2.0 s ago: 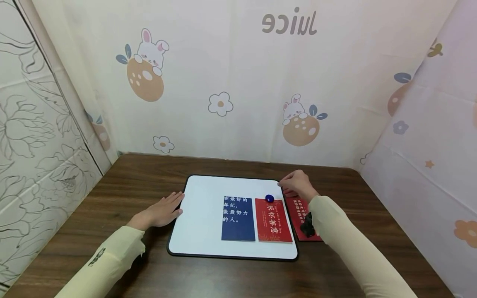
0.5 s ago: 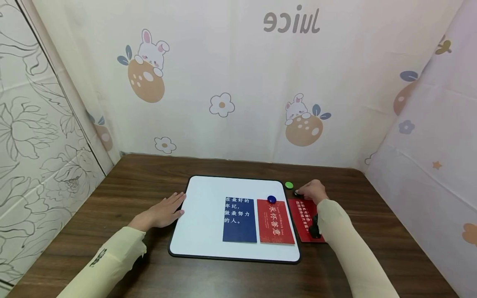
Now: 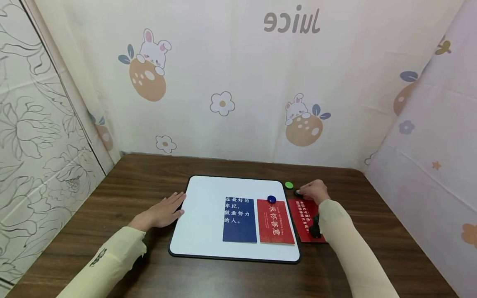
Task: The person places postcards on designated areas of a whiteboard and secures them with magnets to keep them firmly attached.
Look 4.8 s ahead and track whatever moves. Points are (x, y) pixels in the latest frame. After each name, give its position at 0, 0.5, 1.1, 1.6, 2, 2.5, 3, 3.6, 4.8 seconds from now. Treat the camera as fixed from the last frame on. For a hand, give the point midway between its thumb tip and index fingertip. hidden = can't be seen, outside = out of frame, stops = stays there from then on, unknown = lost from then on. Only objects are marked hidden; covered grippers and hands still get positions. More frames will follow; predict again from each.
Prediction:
black round magnet: (297, 193) (296, 192) (293, 188) (288, 186) (281, 185) (270, 185) (259, 188) (248, 191) (241, 196)
right hand: (308, 191) (306, 190) (305, 185) (299, 183) (293, 183) (281, 183) (270, 186) (259, 188) (249, 194)

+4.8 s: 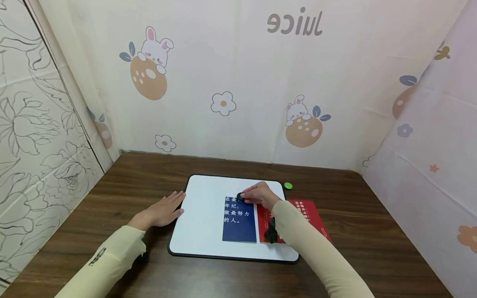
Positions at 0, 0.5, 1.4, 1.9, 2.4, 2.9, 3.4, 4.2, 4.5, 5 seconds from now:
right hand: (249, 194) (249, 195) (248, 196) (252, 194) (264, 191) (278, 189) (290, 190) (310, 200) (318, 204) (323, 209)

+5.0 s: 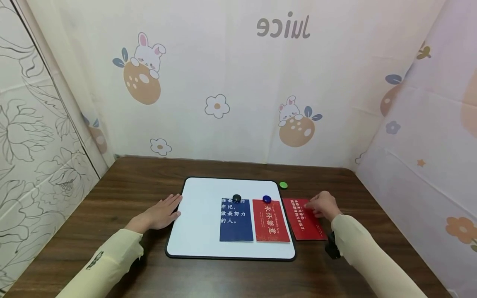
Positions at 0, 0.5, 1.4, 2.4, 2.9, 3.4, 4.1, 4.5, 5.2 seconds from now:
red postcard with two lines of small text: (303, 219) (303, 219) (302, 221) (304, 216) (305, 213) (297, 210) (285, 209) (276, 208) (259, 208)
right hand: (317, 207) (319, 210) (319, 209) (323, 205) (324, 204) (317, 202) (304, 200) (296, 199) (280, 198)

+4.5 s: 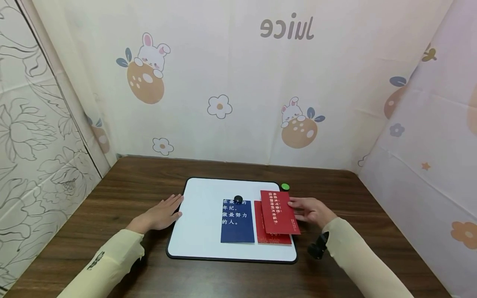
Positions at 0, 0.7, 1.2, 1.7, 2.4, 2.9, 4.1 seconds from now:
red postcard with two lines of small text: (279, 212) (263, 211) (254, 210) (246, 209) (230, 209) (220, 210) (205, 214)
right hand: (298, 201) (282, 199) (273, 198) (266, 198) (251, 196) (241, 198) (227, 200)

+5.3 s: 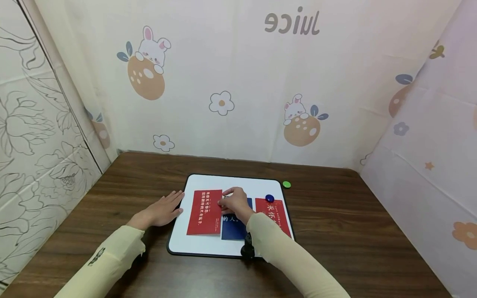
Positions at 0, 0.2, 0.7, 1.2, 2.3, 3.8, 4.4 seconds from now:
right hand: (227, 199) (227, 200) (226, 202) (225, 202) (225, 202) (276, 180) (288, 179)

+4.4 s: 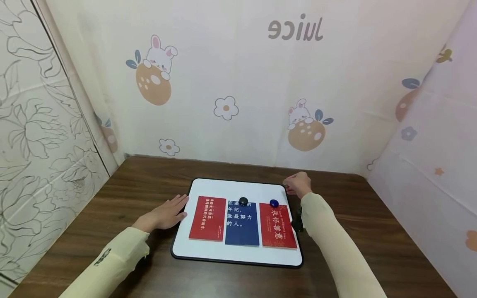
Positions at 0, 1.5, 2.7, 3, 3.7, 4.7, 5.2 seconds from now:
green round magnet: hidden (292, 190) (288, 188) (283, 187) (265, 184) (243, 186) (231, 188)
right hand: (293, 183) (302, 190) (298, 188) (292, 187) (273, 183) (251, 186) (239, 187)

